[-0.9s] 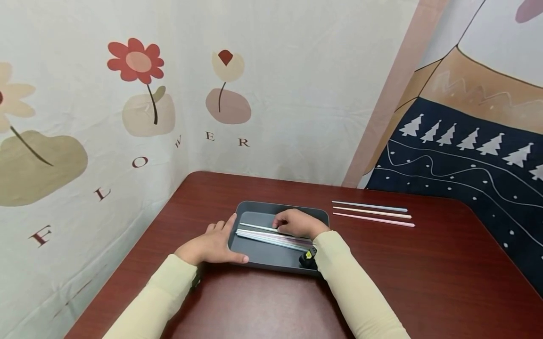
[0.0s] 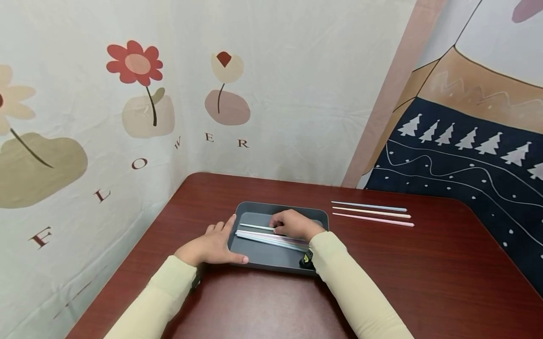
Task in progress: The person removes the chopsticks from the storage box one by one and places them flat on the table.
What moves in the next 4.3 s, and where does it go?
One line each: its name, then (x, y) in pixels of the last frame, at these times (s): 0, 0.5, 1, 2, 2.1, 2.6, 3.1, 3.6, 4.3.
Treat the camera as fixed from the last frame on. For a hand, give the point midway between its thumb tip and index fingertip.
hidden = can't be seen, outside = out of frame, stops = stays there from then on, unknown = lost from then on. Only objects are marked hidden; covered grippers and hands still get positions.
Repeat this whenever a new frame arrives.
pale green chopstick: (275, 229) (274, 228) (277, 216) (325, 215) (332, 216) (359, 221) (371, 227) stops
right hand: (264, 231) (265, 229) (268, 218) (316, 216) (323, 217) (351, 221) (362, 227) stops

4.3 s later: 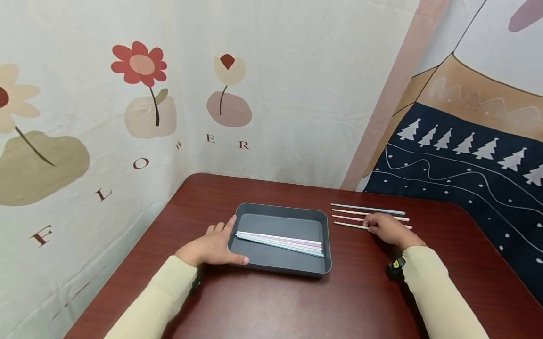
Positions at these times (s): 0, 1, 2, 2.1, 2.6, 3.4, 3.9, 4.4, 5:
right hand: (360, 230) (359, 230) (315, 217) (309, 218) (279, 226) (268, 236) stops

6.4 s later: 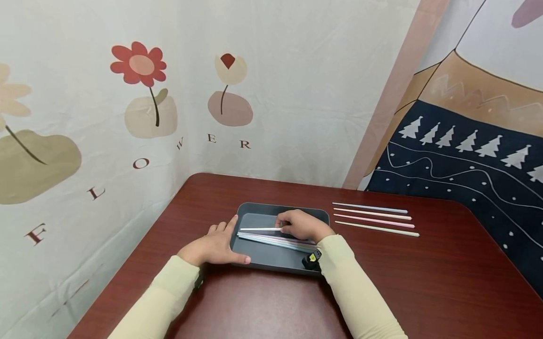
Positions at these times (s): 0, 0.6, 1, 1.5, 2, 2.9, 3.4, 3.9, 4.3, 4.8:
cream chopstick: (281, 229) (282, 227) (287, 221) (308, 219) (343, 218) (377, 236) stops
right hand: (271, 231) (272, 228) (278, 223) (299, 220) (335, 220) (368, 237) (368, 238) (367, 237) (365, 235) (334, 217)

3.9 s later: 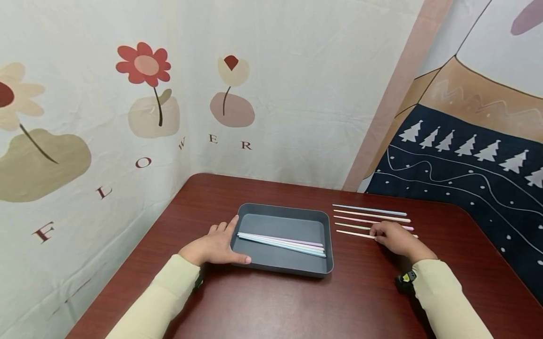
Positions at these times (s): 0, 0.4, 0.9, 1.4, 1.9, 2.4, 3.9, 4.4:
right hand: (367, 239) (365, 236) (334, 218) (293, 216) (271, 232) (271, 238) (267, 235) (269, 234)

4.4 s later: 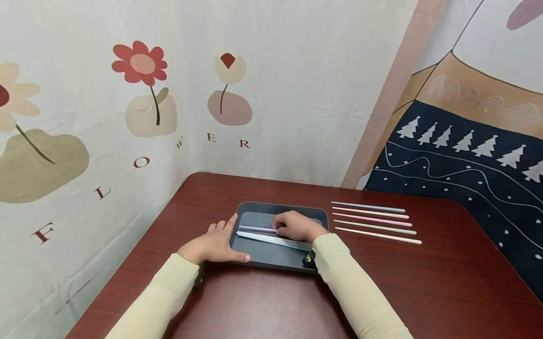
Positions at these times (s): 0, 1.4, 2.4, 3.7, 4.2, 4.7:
lavender chopstick: (277, 230) (287, 219) (358, 224) (377, 243) stops
right hand: (268, 232) (279, 220) (350, 226) (367, 243) (367, 245) (359, 234)

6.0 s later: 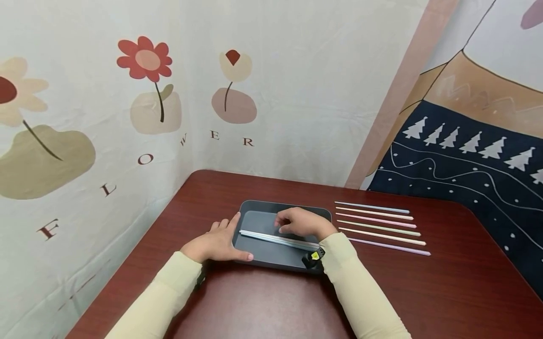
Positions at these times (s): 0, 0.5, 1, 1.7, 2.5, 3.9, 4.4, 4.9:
pink chopstick: hidden (279, 237) (279, 232) (278, 232) (279, 228) (301, 219) (336, 227) (369, 238)
right hand: (271, 230) (270, 236) (270, 233) (269, 234) (270, 231) (292, 220) (327, 229) (358, 238)

